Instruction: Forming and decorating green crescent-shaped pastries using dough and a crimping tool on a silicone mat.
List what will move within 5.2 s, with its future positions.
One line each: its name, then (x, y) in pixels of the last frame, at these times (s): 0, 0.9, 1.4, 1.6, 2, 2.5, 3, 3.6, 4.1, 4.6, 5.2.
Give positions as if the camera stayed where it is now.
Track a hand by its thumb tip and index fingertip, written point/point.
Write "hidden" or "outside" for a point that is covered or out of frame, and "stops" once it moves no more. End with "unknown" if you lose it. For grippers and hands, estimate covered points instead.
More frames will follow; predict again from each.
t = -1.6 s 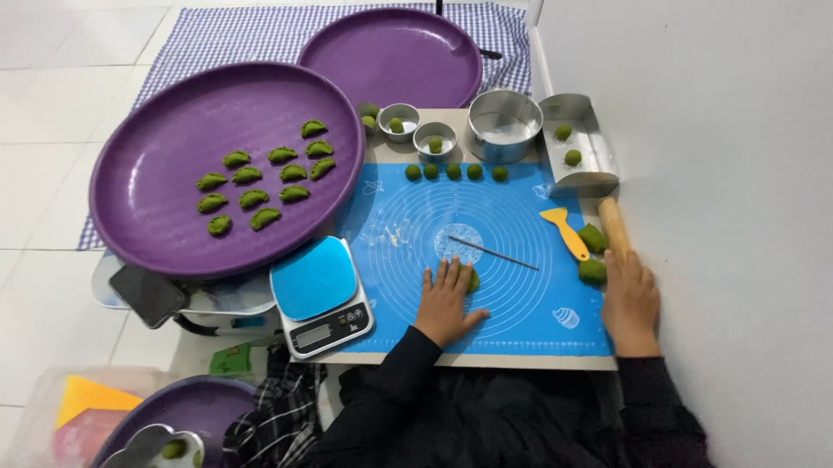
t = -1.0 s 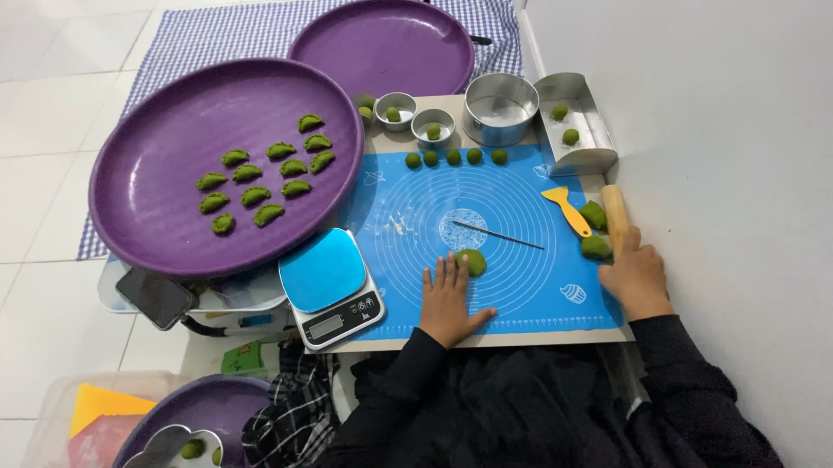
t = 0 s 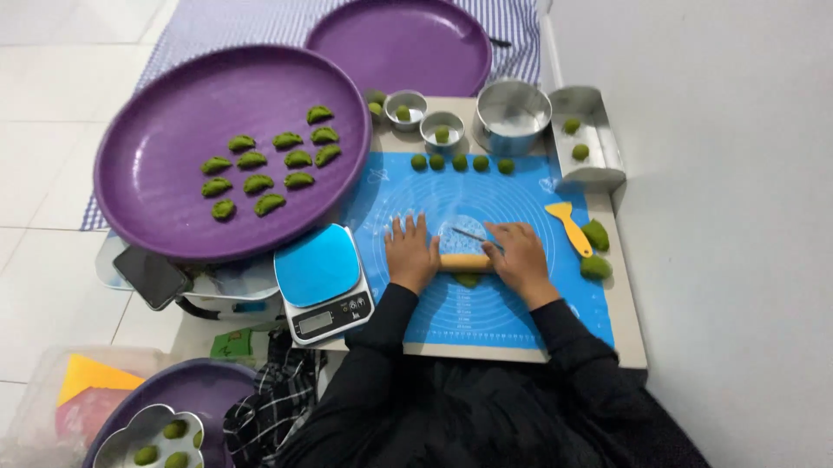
wooden rolling pin: (463, 263) (463, 279) (459, 251) (461, 258) (465, 279) (464, 278) (460, 249) (462, 267) (470, 293) (466, 262) (461, 241)
flat green dough disc: (466, 276) (466, 276) (466, 253) (467, 262) (468, 273) (469, 277) (467, 248) (467, 261) (477, 292) (470, 263) (468, 242)
thin metal crimping tool: (489, 242) (489, 242) (489, 242) (489, 242) (489, 242) (489, 242) (489, 242) (489, 242) (489, 242) (489, 242) (510, 194)
left hand: (439, 237)/(421, 214) (445, 271)/(423, 249) (438, 227)/(414, 199) (440, 232)/(415, 206) (443, 274)/(424, 253) (446, 282)/(423, 252) (446, 223)/(414, 197) (448, 259)/(428, 230) (466, 326)/(433, 276) (455, 246)/(421, 219) (449, 209)/(412, 190)
right hand: (480, 245)/(484, 224) (479, 269)/(487, 243) (470, 223)/(493, 190) (470, 229)/(492, 200) (482, 265)/(491, 235) (485, 264)/(493, 235) (482, 212)/(499, 176) (483, 244)/(492, 217) (486, 311)/(500, 264) (488, 237)/(484, 228) (484, 207)/(494, 174)

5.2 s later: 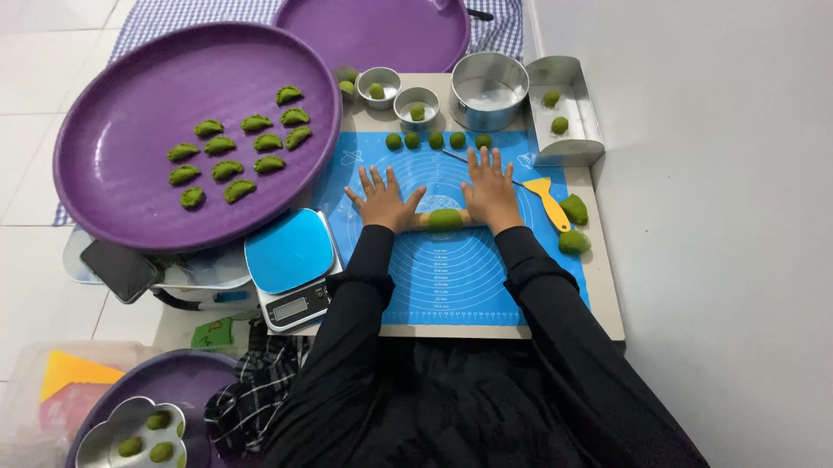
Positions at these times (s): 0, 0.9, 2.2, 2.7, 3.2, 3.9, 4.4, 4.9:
wooden rolling pin: (440, 220) (442, 229) (443, 229) (444, 241) (456, 278) (521, 234) (443, 224) (452, 227)
flat green dough disc: (445, 220) (448, 229) (448, 229) (446, 236) (458, 278) (524, 235) (444, 226) (455, 229)
left hand: (425, 186)/(388, 169) (427, 211)/(398, 188) (434, 220)/(403, 191) (439, 254)/(410, 217) (440, 294)/(429, 265) (466, 244)/(453, 221) (446, 227)/(442, 210) (445, 234)/(445, 215)
right hand: (462, 183)/(471, 149) (460, 197)/(469, 170) (458, 197)/(462, 174) (463, 222)/(465, 195) (486, 289)/(481, 267) (538, 260)/(545, 249) (468, 253)/(474, 226) (464, 257)/(471, 237)

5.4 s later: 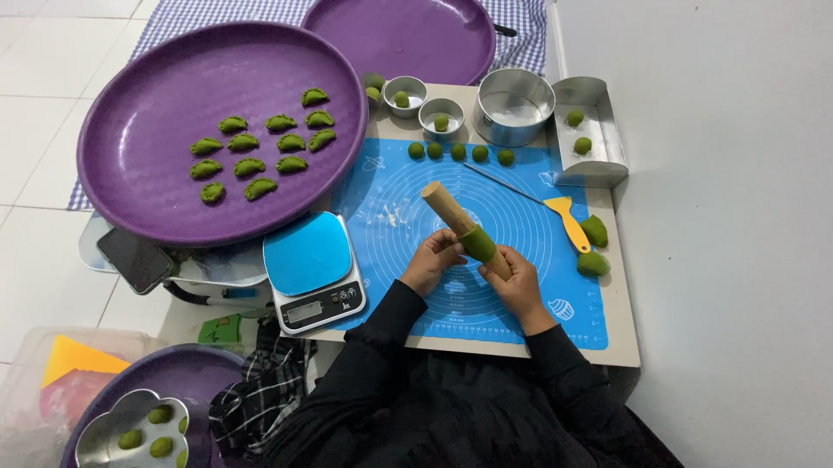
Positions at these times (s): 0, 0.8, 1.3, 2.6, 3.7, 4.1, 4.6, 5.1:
wooden rolling pin: (474, 238) (456, 266) (461, 289) (466, 288) (465, 291) (493, 250) (545, 227) (624, 236)
flat green dough disc: (478, 243) (460, 256) (465, 273) (469, 265) (448, 241) (440, 242) (446, 246) (450, 249)
left hand: (464, 244)/(460, 241) (446, 232)/(470, 250) (465, 290)/(480, 278) (464, 268)/(472, 278) (434, 222)/(446, 229) (430, 220)/(444, 221) (458, 245)/(454, 228) (458, 244)/(457, 229)
right hand: (476, 267)/(485, 252) (480, 272)/(482, 255) (496, 266)/(491, 258) (495, 265)/(492, 262) (494, 264)/(498, 267) (491, 261)/(524, 240) (544, 253)/(563, 237) (613, 267)/(634, 245)

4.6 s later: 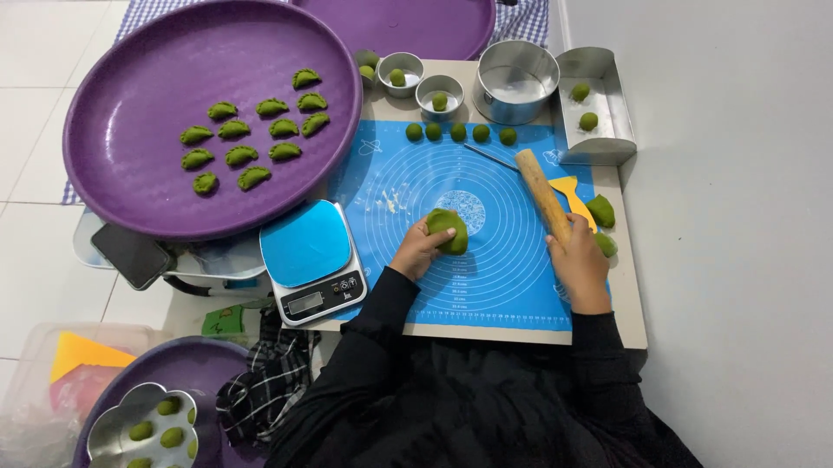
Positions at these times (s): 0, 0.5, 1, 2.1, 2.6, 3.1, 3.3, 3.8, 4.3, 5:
wooden rolling pin: (549, 208) (633, 216) (626, 229) stops
flat green dough disc: (448, 231) (453, 234) (457, 240) (468, 255) (468, 255) (472, 253) (472, 254) hidden hidden (474, 257)
thin metal crimping tool: (501, 162) (501, 162) (501, 162) (499, 158) (498, 175) (501, 183) stops
yellow plastic scraper: (575, 203) (575, 203) (575, 203) (575, 203) (575, 203) (570, 197) (561, 207) (540, 206) (548, 193) (640, 193)
left hand: (459, 230)/(455, 213) (459, 229)/(458, 214) (449, 221)/(465, 216) (475, 250)/(482, 231) (476, 252)/(483, 228) (486, 261)/(480, 226) (488, 261)/(480, 223) (487, 263)/(491, 234) (483, 253)/(488, 235) (480, 251)/(486, 244)
right hand: (550, 236)/(569, 218) (621, 249)/(643, 225) (613, 255)/(626, 239) (490, 187)/(491, 167) (504, 180)/(502, 175) (560, 212)/(573, 194) (569, 218)/(566, 199) (540, 212)/(544, 196) (561, 216)/(558, 192) (655, 184)/(675, 168)

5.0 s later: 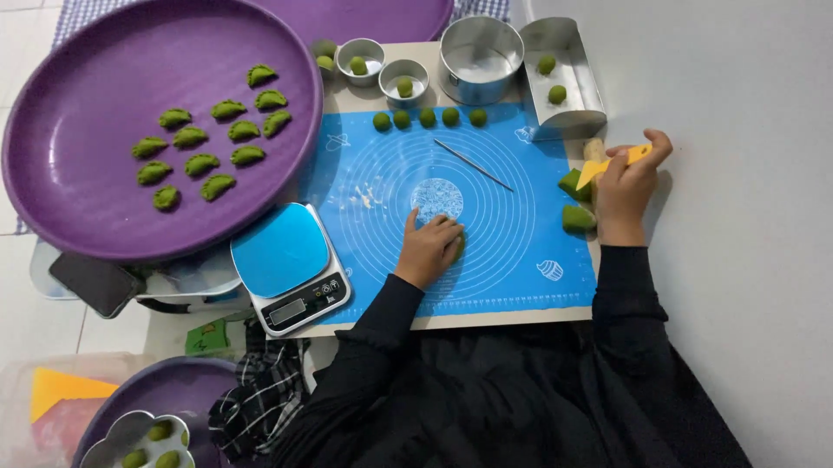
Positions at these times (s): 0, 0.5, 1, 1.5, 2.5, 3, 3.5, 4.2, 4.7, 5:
yellow plastic scraper: (612, 162) (588, 166) (582, 166) (580, 158) (526, 228) (532, 225) stops
small green dough piece: hidden hidden hidden (545, 189) (545, 189) (524, 179) (441, 216) stops
left hand: (458, 236)/(464, 228) (455, 234)/(462, 229) (455, 235)/(460, 231) (454, 234)/(461, 229) (443, 228)/(452, 219) (442, 228)/(452, 218) (442, 225)/(438, 207) (418, 213)/(422, 201) (430, 214)/(429, 203) (425, 213)/(429, 202)
right hand: (626, 151)/(644, 133) (601, 151)/(608, 141) (589, 148)/(595, 137) (587, 144)/(594, 131) (541, 211)/(536, 205) (524, 177)/(527, 171) (430, 210)/(442, 211) (428, 216)/(427, 213) (433, 215)/(431, 202) (429, 217)/(428, 204)

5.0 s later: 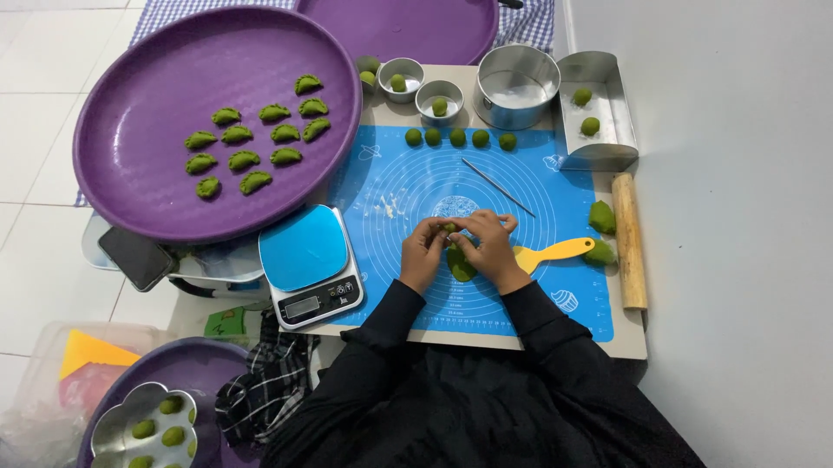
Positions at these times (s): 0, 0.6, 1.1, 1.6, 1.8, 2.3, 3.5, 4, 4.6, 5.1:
small green dough piece: (449, 229) (450, 226) (447, 229) (450, 230) (449, 227) (451, 229) hidden hidden hidden (423, 222)
left hand: (445, 229)/(450, 219) (456, 234)/(452, 218) (452, 235)/(448, 215) (457, 232)/(456, 222) (450, 231)/(447, 217) (459, 235)/(457, 227) (372, 227)/(363, 210) (371, 225)/(365, 208) (387, 222)/(384, 209) (441, 224)/(439, 221)
right hand: (449, 233)/(449, 220) (458, 227)/(454, 226) (452, 228)/(453, 222) (456, 227)/(457, 228) (452, 231)/(453, 221) (458, 228)/(460, 227) (393, 188)/(395, 190) (382, 211)/(384, 213) (397, 216)/(396, 218) (447, 223)/(452, 221)

